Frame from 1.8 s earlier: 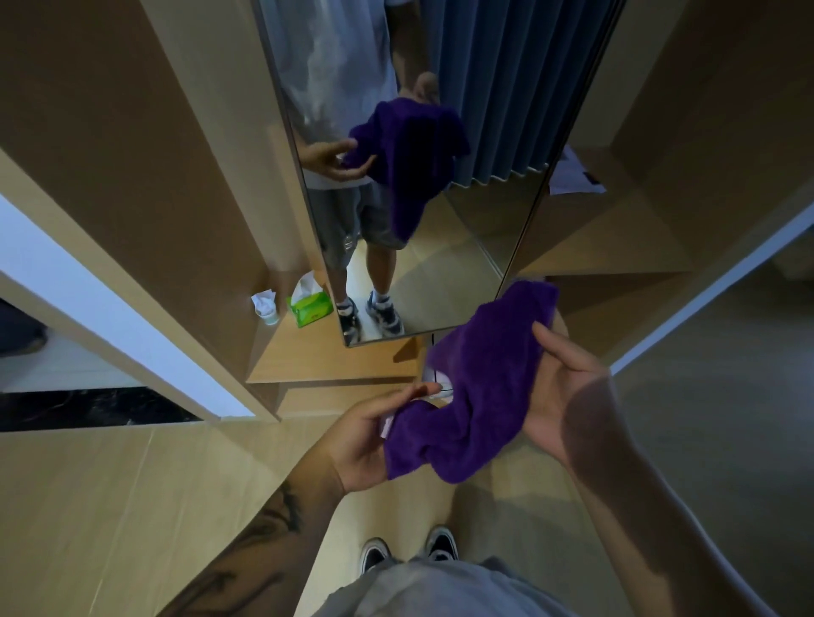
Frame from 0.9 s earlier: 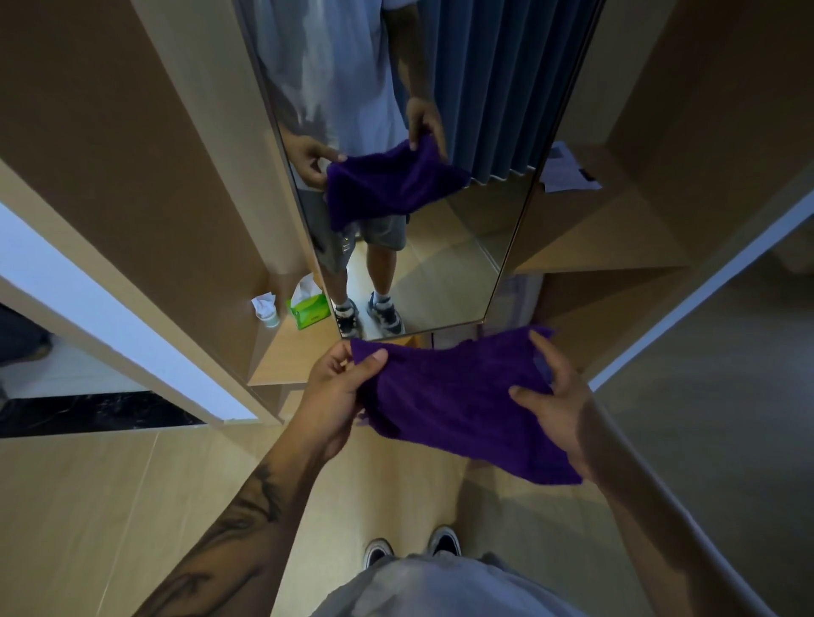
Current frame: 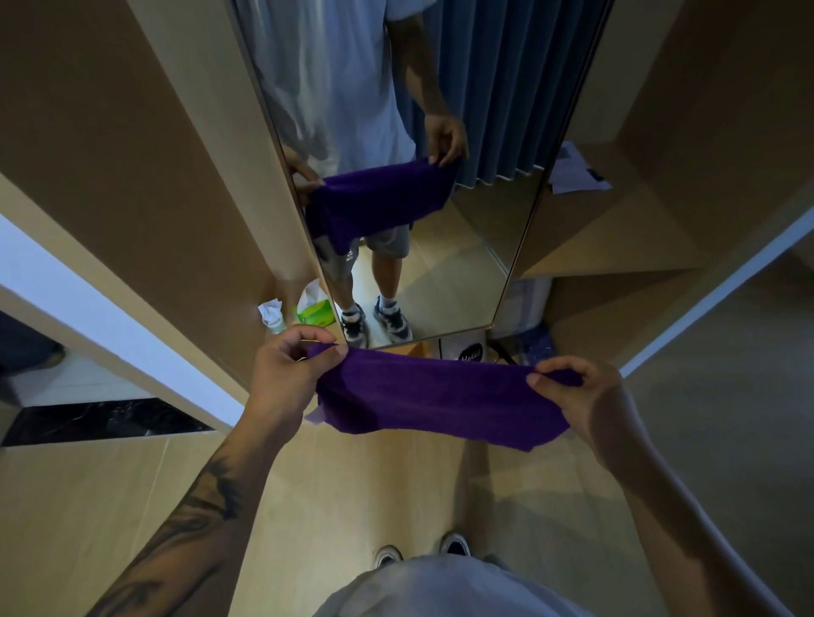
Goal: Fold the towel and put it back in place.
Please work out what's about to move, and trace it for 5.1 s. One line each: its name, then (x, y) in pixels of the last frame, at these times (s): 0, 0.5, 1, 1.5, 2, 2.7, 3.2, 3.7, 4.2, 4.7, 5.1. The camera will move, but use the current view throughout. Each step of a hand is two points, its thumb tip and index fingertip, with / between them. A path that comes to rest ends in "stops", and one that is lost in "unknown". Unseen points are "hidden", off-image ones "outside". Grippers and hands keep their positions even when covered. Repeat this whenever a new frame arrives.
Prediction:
purple towel: (439, 396) (431, 392) (449, 375) (445, 408) (431, 395) (423, 388) (438, 400) (455, 414) (430, 416) (404, 410) (348, 424)
left hand: (346, 348)/(334, 341) (339, 377)/(330, 354) (330, 355)/(321, 380) (386, 350)/(371, 367) (421, 348)/(433, 359) (417, 345)/(428, 334) (383, 328)/(396, 330) (441, 419)/(430, 361) (413, 417)/(407, 380) (379, 432)/(373, 404) (306, 416)/(293, 411)
right hand: (526, 374)/(533, 366) (545, 396)/(539, 377) (571, 353)/(557, 358) (512, 357)/(507, 374) (437, 368)/(430, 365) (450, 380)/(469, 342) (483, 341)/(491, 336) (479, 376)/(476, 363) (434, 451)/(437, 389) (430, 426)/(435, 399) (370, 397)/(374, 387)

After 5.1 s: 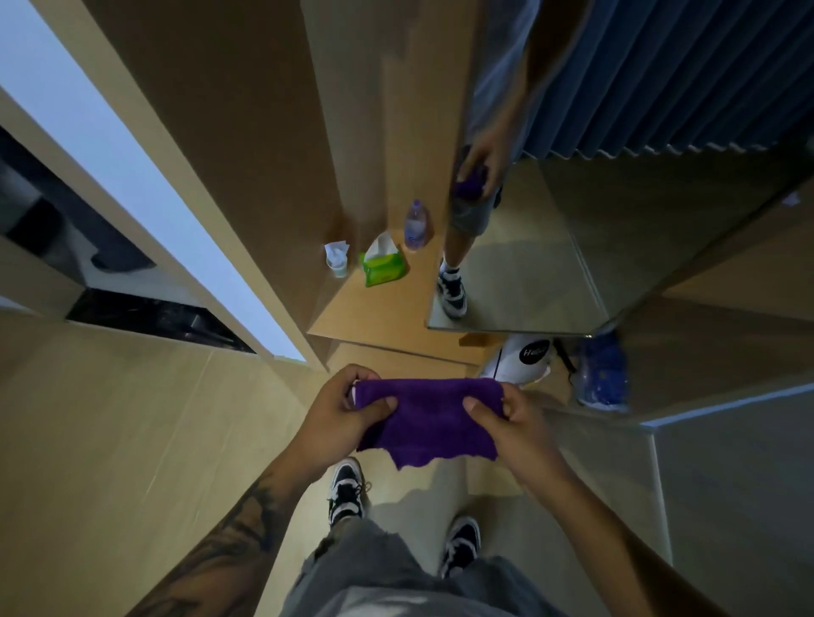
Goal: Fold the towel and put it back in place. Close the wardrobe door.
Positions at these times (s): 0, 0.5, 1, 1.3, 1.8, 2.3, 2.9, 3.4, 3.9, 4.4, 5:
purple towel: (429, 417) (349, 346) (358, 341) (366, 326) (366, 327) (366, 327) (366, 327) (366, 327) hidden hidden hidden
metal-framed wardrobe mirror door: (585, 153) (585, 153) (585, 153) (585, 153) (585, 153) (585, 153) (585, 153) (585, 153) (585, 153) outside outside
left hand: (390, 402)/(376, 392) (314, 343)/(319, 314) (337, 336)/(339, 321) (353, 327)/(346, 310) (342, 329)/(339, 307) (319, 315)/(320, 289) (390, 288)/(390, 248) (637, 93)/outside unknown
right hand: (465, 399)/(469, 387) (369, 348)/(372, 332) (369, 343)/(375, 331) (375, 329)/(382, 319) (365, 331)/(374, 311) (338, 330)/(343, 302) (420, 332)/(428, 291) (718, 136)/(753, 42) unknown

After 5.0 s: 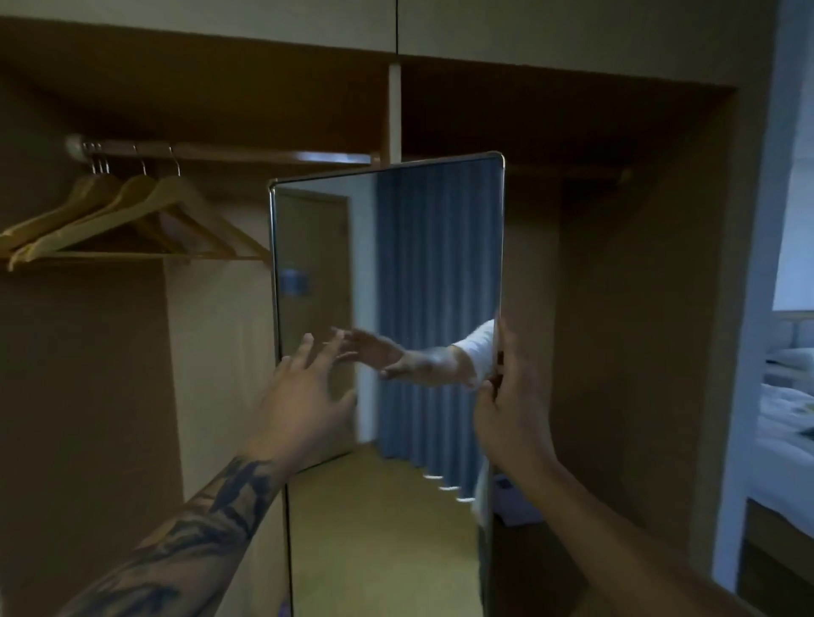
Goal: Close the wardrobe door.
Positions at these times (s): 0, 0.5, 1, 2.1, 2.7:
metal-framed wardrobe mirror door: (388, 413) (388, 433) (377, 435) (367, 422) (369, 412)
left hand: (358, 386)/(333, 323) (358, 441)/(338, 372) (354, 469)/(335, 394) (349, 465)/(330, 401) (333, 453)/(321, 392)
right hand: (486, 380)/(501, 312) (421, 409)/(447, 339) (371, 455)/(389, 371) (364, 425)/(373, 357) (369, 402)/(370, 343)

